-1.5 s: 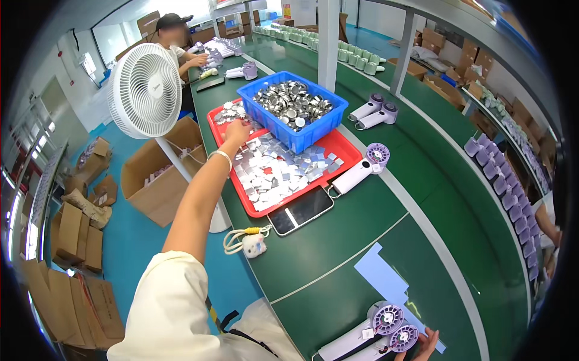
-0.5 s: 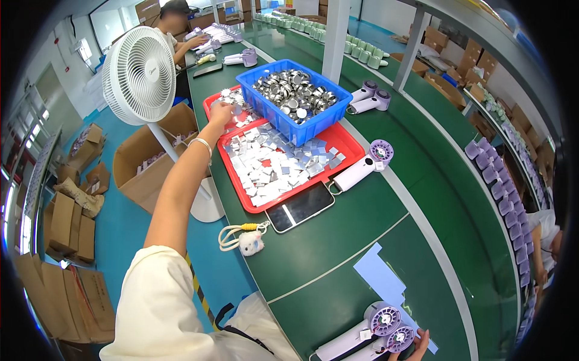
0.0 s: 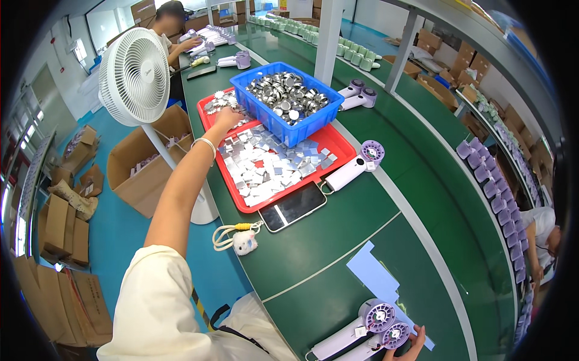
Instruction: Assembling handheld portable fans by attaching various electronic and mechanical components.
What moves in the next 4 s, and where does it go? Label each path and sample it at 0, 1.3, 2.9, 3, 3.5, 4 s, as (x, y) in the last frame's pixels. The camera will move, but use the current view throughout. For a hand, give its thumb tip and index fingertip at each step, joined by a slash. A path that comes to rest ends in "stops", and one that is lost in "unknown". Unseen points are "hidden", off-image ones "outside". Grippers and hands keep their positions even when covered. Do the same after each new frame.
purple handheld fan: (375, 344) (375, 344) hidden (366, 344) (365, 343) (354, 334)
round finned metal heat sink: hidden (408, 338) (394, 333) (394, 333) (393, 333) (387, 327)
left hand: (244, 116)/(236, 119) (363, 350)/(378, 346) unknown
right hand: (394, 340)/(422, 326) (408, 340)/(416, 335) (395, 336)/(401, 329) (394, 338)/(401, 330) (390, 339)/(398, 331) (383, 330)/(390, 325)

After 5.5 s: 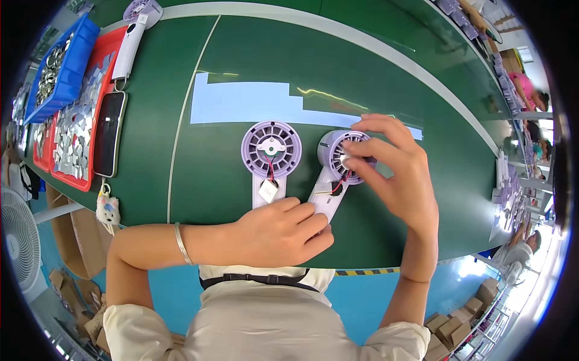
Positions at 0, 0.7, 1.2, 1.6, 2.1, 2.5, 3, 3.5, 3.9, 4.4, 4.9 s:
purple handheld fan: (270, 180) (270, 180) (270, 180) (270, 180) (270, 180) (270, 180) (270, 180) (270, 180) (265, 191) (275, 193) (276, 197)
purple handheld fan: (332, 184) (326, 190) (324, 185) (320, 189) (335, 184) (330, 192) stops
round finned metal heat sink: (348, 160) (339, 157) (339, 153) (336, 154) (352, 159) (346, 151) stops
round finned metal heat sink: hidden hidden hidden hidden hidden (269, 247) (260, 173) (266, 143) (274, 155) (280, 157) (283, 160)
left hand: (308, 235)/(306, 234) (302, 233)/(304, 231) (297, 227)/(306, 223) (296, 232)/(304, 229) (303, 234)/(312, 229) (294, 266)/(324, 241) (215, 92)/(311, 92) (202, 85)/(277, 47) (285, 191)/(294, 113) stops
right hand: (352, 165)/(353, 150) (347, 169)/(353, 152) (344, 162)/(348, 144) (342, 165)/(342, 144) (355, 166)/(366, 144) (389, 154)/(398, 133) (280, 185)/(267, 151) (293, 151)/(266, 123) (292, 150)/(277, 135) (296, 159)/(286, 138) (300, 158)/(290, 145)

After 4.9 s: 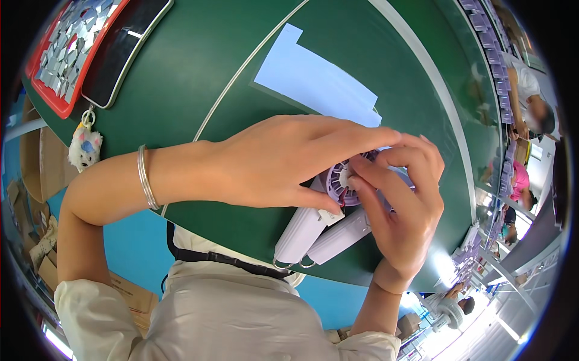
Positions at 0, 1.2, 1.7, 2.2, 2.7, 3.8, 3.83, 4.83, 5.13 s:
purple handheld fan: (319, 209) (287, 176) (282, 169) (304, 167) (306, 185) (313, 195) (312, 195) (302, 198) (301, 198)
purple handheld fan: (359, 222) (359, 222) (346, 199) (354, 186) (359, 195) (360, 198) (359, 199) (353, 198) (352, 198)
round finned metal heat sink: (348, 178) (326, 154) stops
blue thermal pad sheet: (332, 89) (375, 97) (394, 117) (395, 110) stops
small blue square thermal pad: hidden hidden hidden hidden hidden (409, 191) (403, 191) (379, 182) (379, 182)
left hand: (326, 208)/(387, 139) (262, 252)/(279, 265) (273, 260)/(309, 244) (284, 264)/(317, 240) (310, 255)/(335, 237) (318, 258)/(348, 241) (318, 258)/(348, 240) (317, 257)/(338, 239) (316, 256)/(336, 239)
right hand: (358, 179)/(361, 166) (424, 116)/(434, 96) (404, 103)/(411, 90) (393, 100)/(407, 90) (408, 113)/(416, 110) (423, 187)/(440, 170) (415, 190)/(434, 170) (387, 183)/(409, 163) (387, 181)/(409, 163)

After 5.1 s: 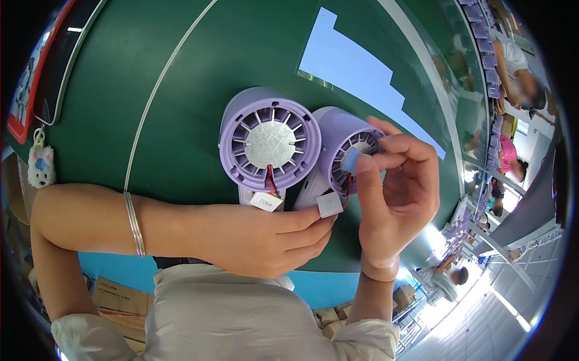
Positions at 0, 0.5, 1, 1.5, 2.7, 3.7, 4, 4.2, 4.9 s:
purple handheld fan: (263, 186) (262, 186) (261, 186) (260, 184) (265, 181) (296, 170) (301, 172) stops
purple handheld fan: (324, 180) (324, 180) (323, 180) (321, 178) (328, 180) (369, 166) (379, 166) (380, 165) (386, 159)
small blue square thermal pad: hidden hidden hidden hidden hidden (297, 165) (306, 153) stops
left hand: (287, 249)/(307, 229) (286, 249)/(306, 227) (287, 247)/(306, 227) (286, 246)/(308, 226) (290, 245)/(311, 227) (296, 243)/(313, 226) (299, 240)/(309, 224) stops
right hand: (358, 162)/(384, 139) (359, 159)/(383, 139) (360, 158)/(383, 141) (359, 162)/(383, 134) (388, 83)/(393, 77) (300, 166)/(314, 134) (303, 150)/(325, 115) (299, 148)/(323, 111) (302, 144)/(326, 107)

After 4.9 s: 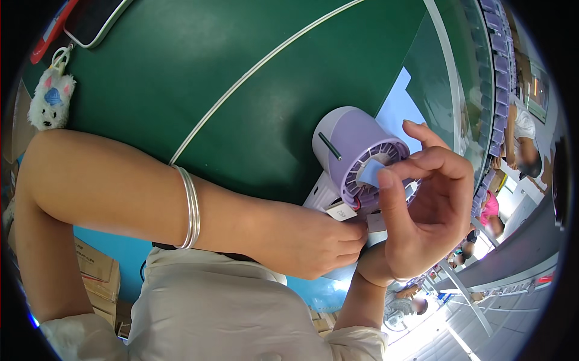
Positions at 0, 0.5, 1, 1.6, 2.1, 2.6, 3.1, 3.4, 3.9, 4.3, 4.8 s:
purple handheld fan: (336, 185) (337, 186) (333, 185) (313, 187) (318, 189) (318, 189) (317, 181) (322, 160) (322, 192) stops
purple handheld fan: (410, 192) (407, 197) (388, 202) (369, 198) (373, 200) (375, 199) (365, 198) (358, 188) (358, 205) stops
small blue square thermal pad: (385, 185) (385, 185) (385, 185) (391, 191) (400, 188) (414, 213) (414, 220) (397, 214) (359, 201) (355, 198) (372, 205)
small blue square thermal pad: (371, 173) (373, 173) (341, 157) stops
left hand: (320, 242)/(331, 231) (318, 245)/(330, 234) (319, 249)/(332, 234) (311, 252)/(332, 235) (311, 252)/(338, 237) (311, 252)/(339, 237) (314, 254)/(338, 240) (333, 259)/(371, 261) (350, 205)/(385, 208) (373, 213)/(396, 218) (387, 211)/(401, 209)
right hand: (380, 171)/(415, 153) (378, 172)/(407, 159) (425, 198)/(456, 187) (388, 202)/(404, 183) (398, 192)/(407, 191) (417, 212)/(424, 214) (424, 227)/(436, 215) (378, 239)/(402, 225) (386, 232)/(438, 214) (375, 235)/(420, 204) (381, 228)/(401, 223)

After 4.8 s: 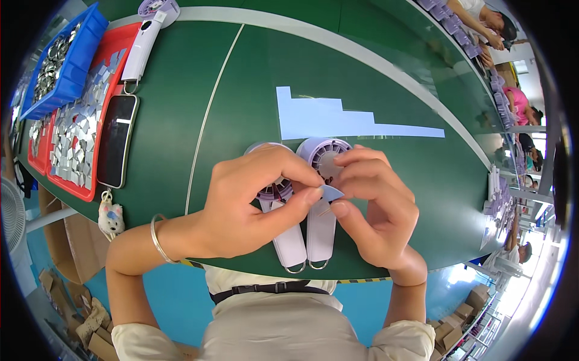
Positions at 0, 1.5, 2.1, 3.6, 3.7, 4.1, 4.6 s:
purple handheld fan: (280, 204) (295, 205) stops
purple handheld fan: (323, 200) (341, 194) stops
small blue square thermal pad: (331, 193) (348, 176) (344, 170) hidden (345, 170) (345, 169) (347, 166)
left hand: (306, 190)/(308, 182) (309, 260)/(317, 245) stops
right hand: (327, 206)/(336, 192) (348, 182)/(351, 174) (346, 170)/(350, 168) unknown

